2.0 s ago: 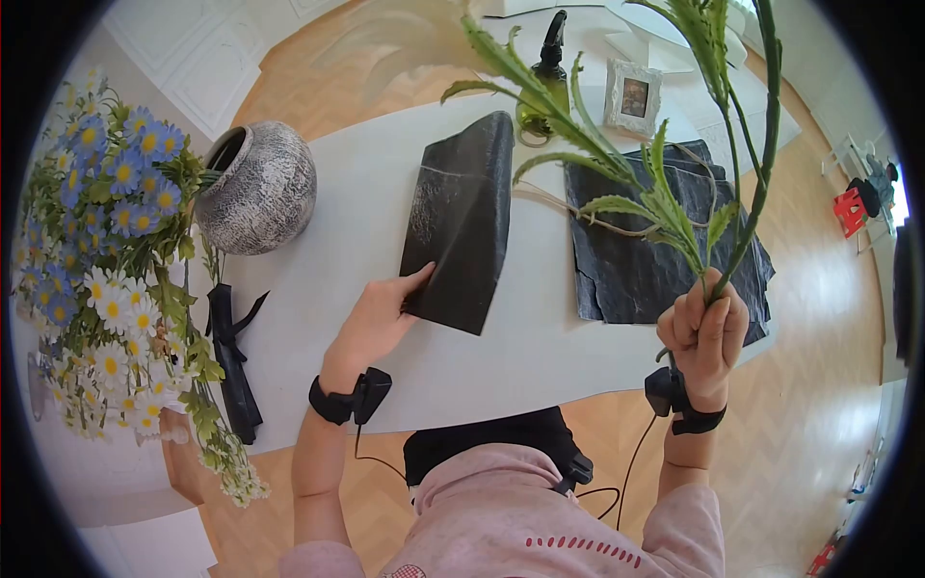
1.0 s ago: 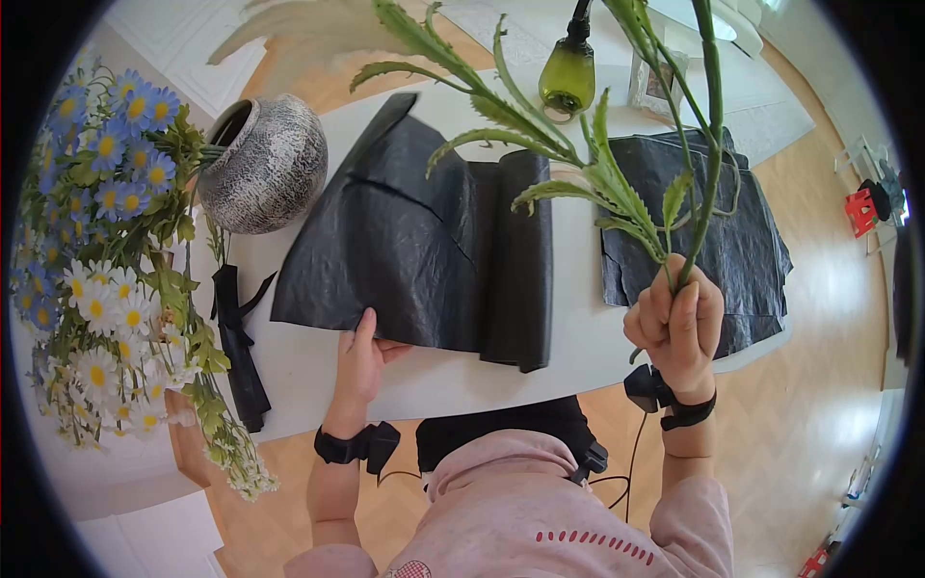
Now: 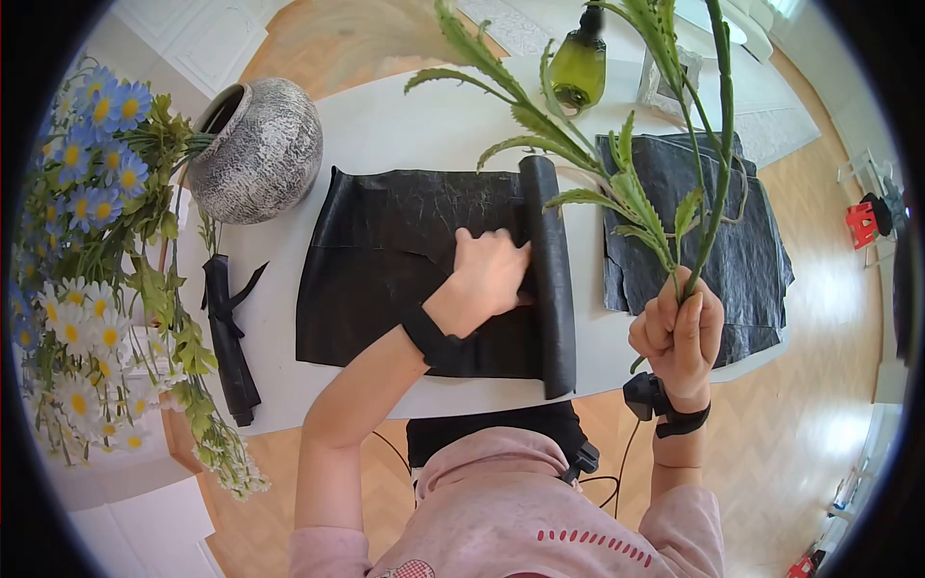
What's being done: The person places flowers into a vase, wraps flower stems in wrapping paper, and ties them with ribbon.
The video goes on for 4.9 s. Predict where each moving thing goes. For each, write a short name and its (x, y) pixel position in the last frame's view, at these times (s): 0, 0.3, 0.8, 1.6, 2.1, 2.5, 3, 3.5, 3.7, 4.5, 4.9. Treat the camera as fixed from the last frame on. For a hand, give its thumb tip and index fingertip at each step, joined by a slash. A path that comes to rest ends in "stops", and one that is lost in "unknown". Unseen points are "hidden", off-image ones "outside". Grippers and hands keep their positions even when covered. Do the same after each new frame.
cream flowers with green stems: (643, 214) (630, 206) (563, 155) (450, 142) (448, 153) (435, 143) (495, 143) (499, 153) (498, 146) (510, 119) (508, 132)
black wrapping paper sheet: (434, 275) (457, 275) (445, 276) (445, 276) (492, 276) (518, 274) (487, 301) (427, 277) (411, 277) (423, 274) (444, 303)
left hand: (516, 278)/(519, 248) (579, 309)/(602, 285) (539, 262)/(543, 249) (469, 197)/(482, 204) (470, 203)/(470, 225) (455, 188)/(453, 211) (531, 202)/(526, 207) (532, 232)/(528, 223) (536, 239)/(534, 213) (541, 241)/(550, 204) (509, 256)/(516, 237)
right hand: (701, 300)/(669, 323) (686, 293)/(654, 318) (609, 230)/(592, 263) (479, 316)/(497, 306) (596, 315)/(598, 303) (691, 298)/(689, 264) (647, 329)/(632, 279) (574, 273)/(584, 247) (554, 249)/(555, 230) (527, 227)/(535, 194) (526, 239)/(527, 221)

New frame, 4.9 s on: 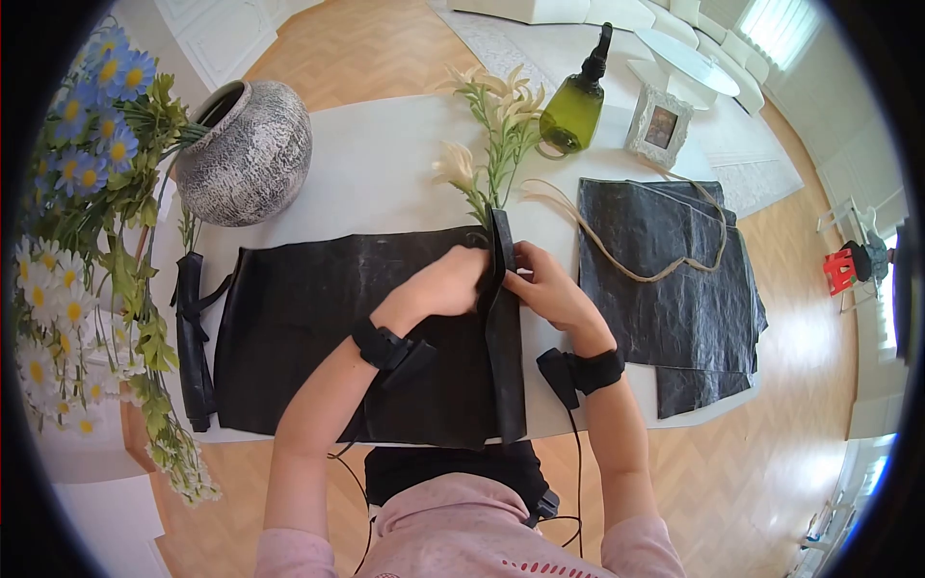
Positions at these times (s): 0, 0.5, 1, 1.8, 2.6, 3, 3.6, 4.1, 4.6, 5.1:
cream flowers with green stems: (494, 166) (495, 173) (495, 176) (508, 147) (502, 159) (508, 145) (476, 160) (454, 167) (455, 164) (445, 163)
black wrapping paper sheet: (412, 332) (409, 342) (419, 342) (511, 362) (480, 345) (507, 349) (526, 354) (488, 356) (477, 344) (547, 338)
left hand: (482, 290)/(491, 272) (448, 208)/(431, 225) (469, 242)/(449, 239) (505, 230)/(519, 180) (328, 224)/(428, 228) (401, 213)/(413, 182) (489, 248)/(489, 250) (474, 245)/(473, 242) (480, 260)/(468, 247) (454, 228)/(476, 239)
right hand: (501, 275)/(504, 258) (493, 272)/(491, 258) (489, 276)/(488, 272) (489, 266)/(487, 265) (497, 267)/(495, 261) (524, 245)/(516, 236) (586, 288)/(570, 275) (589, 237)/(564, 235) (440, 500)/(381, 460) (568, 401)/(580, 394)

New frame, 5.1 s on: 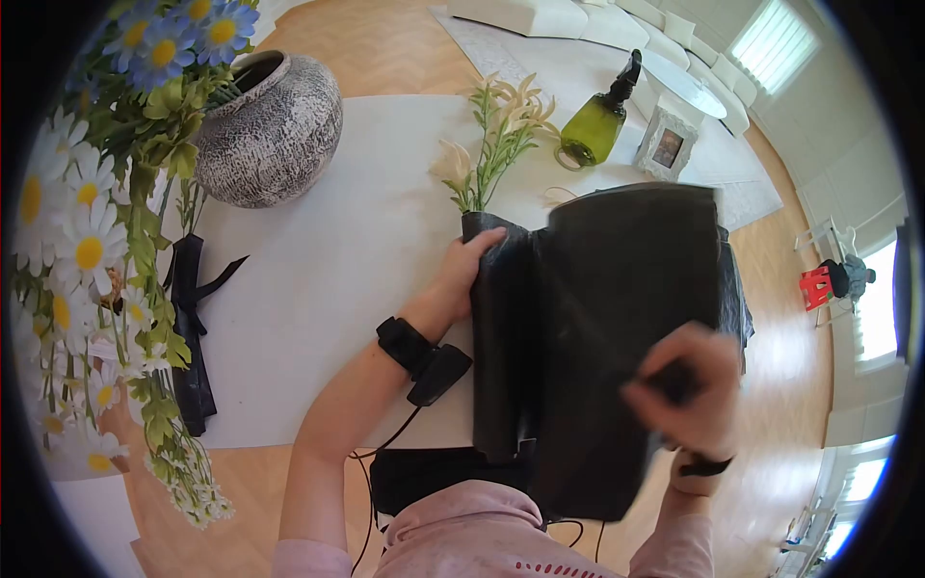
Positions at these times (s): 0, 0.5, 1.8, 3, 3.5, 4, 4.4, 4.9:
cream flowers with green stems: (486, 163) (447, 154) (463, 152) (441, 178) (411, 183) (404, 180) (460, 169) (472, 176)
black wrapping paper sheet: (593, 332) (575, 320) (516, 376) (559, 350) (567, 324) (526, 326) (543, 314) (519, 392)
left hand: (491, 227)/(509, 240) (439, 204)/(470, 217) (464, 247)/(477, 240) (474, 249)/(490, 255) (443, 245)/(461, 250) (428, 234)/(455, 241) (498, 228)/(508, 231) (477, 280)/(479, 241)
right hand: (637, 381)/(652, 373) (752, 286)/(749, 260) (544, 331)/(520, 281) (681, 411)/(707, 432) (756, 302)/(734, 281) (709, 319)/(710, 286) (502, 379)/(514, 321) (554, 347)/(542, 301)

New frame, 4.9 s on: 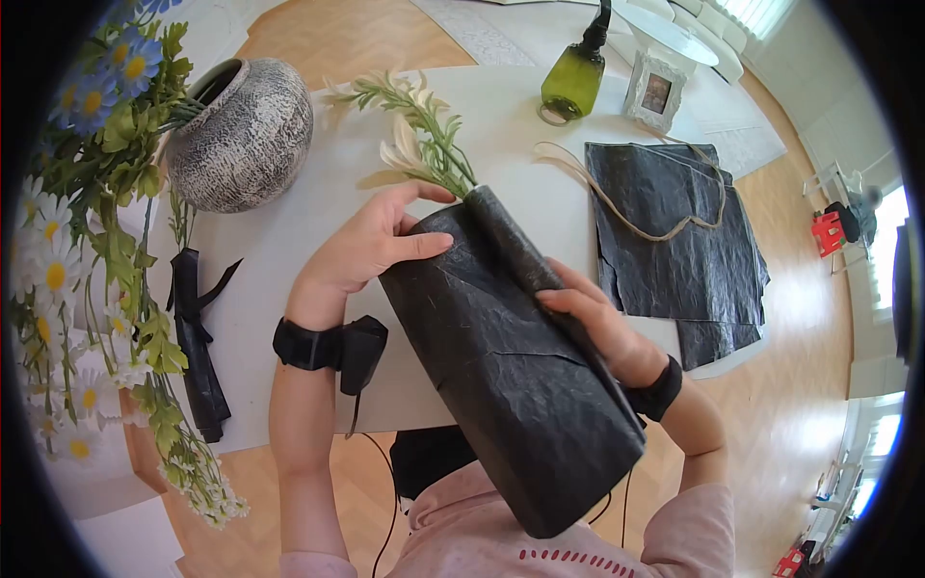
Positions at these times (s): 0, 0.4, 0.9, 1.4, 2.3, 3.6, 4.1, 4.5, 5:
cream flowers with green stems: (435, 142) (398, 161) (417, 160) (404, 164) (434, 173) (393, 172) (407, 176) (361, 150) (424, 142)
black wrapping paper sheet: (513, 361) (569, 253) (538, 331) (501, 295) (495, 382) (520, 318) (485, 320) (459, 319) (494, 315)
left hand: (453, 246)/(456, 207) (423, 260)/(448, 213) (476, 236)/(486, 227) (465, 234)/(471, 232) (448, 260)/(454, 252) (446, 227)/(469, 226) (467, 234)/(478, 226) (403, 200)/(437, 165) (493, 213)/(483, 177)
right hand: (545, 309)/(529, 262) (535, 323)/(497, 308) (599, 228)/(557, 231) (509, 390)/(499, 322) (494, 317)/(481, 299) (563, 266)/(555, 230) (484, 366)/(491, 296) (526, 340)/(542, 277) (503, 352)/(500, 287)

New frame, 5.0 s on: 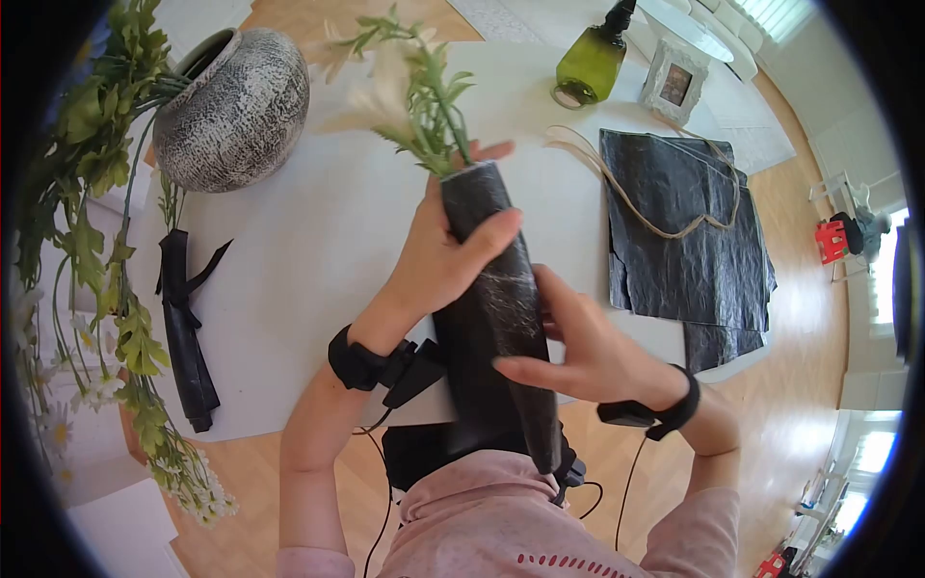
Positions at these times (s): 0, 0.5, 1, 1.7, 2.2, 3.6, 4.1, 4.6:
cream flowers with green stems: (431, 118) (439, 146) (433, 143) (423, 151) (417, 155) (433, 156) (418, 151) (412, 151)
black wrapping paper sheet: (502, 318) (523, 327) (526, 335) (501, 335) (494, 338) (481, 327) (469, 338) (466, 333)
tan ribbon: (685, 231) (685, 231) (685, 231) (685, 231) (685, 231) (685, 231) (685, 231) (702, 223)
left hand: (506, 204)/(495, 161) (434, 233)/(447, 210) (501, 236)/(517, 234) (479, 233)/(494, 233) (468, 221)/(479, 236) (484, 238)/(477, 226) (457, 228)/(459, 222) (458, 228)/(458, 224)
right hand: (509, 359)/(509, 286) (513, 322)/(499, 301) (515, 327)/(496, 325) (482, 221)/(497, 181) (484, 284)/(504, 251) (460, 327)/(462, 334) (703, 238)/(687, 205) (718, 216)/(719, 211)

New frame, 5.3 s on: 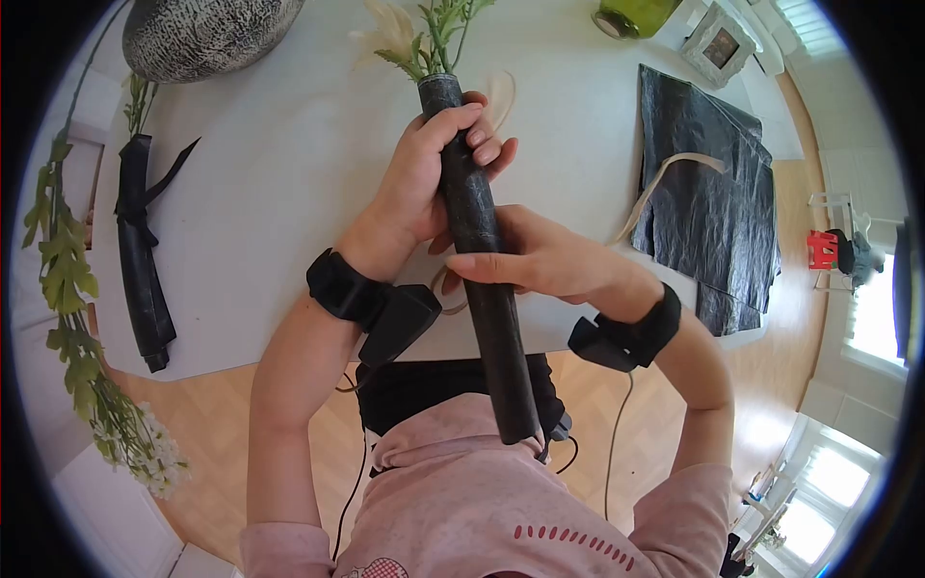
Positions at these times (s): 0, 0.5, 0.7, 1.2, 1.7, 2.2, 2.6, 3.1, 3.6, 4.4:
cream flowers with green stems: (437, 36) outside outside (469, 5) (470, 2) (466, 18) (464, 21) (469, 15) (457, 1) (458, 7)
black wrapping paper sheet: (480, 253) (550, 212) (557, 213) (543, 211) (542, 208) (523, 246) (538, 255) (543, 263) (529, 221) (528, 242)
tan ribbon: (624, 234) (474, 118) (504, 155) (494, 166) (473, 184) (486, 175) (495, 192) (511, 223) (569, 134) (499, 166)
left hand: (476, 103)/(481, 100) (527, 168)/(527, 213) (491, 150)/(477, 190) (457, 143)/(453, 121) (503, 211)/(469, 200) (523, 200)/(493, 189) (524, 235)/(511, 219) (510, 259)/(522, 252) (502, 237)/(502, 233) (523, 216)/(540, 220)
right hand: (455, 262)/(456, 259) (526, 182)/(506, 182) (534, 187)/(515, 183) (519, 214)/(517, 213) (519, 219)/(516, 216) (538, 215)/(579, 198) (496, 109)/(501, 102) (521, 72)/(510, 76) (689, 41)/(675, 27) (581, 63)/(604, 33)

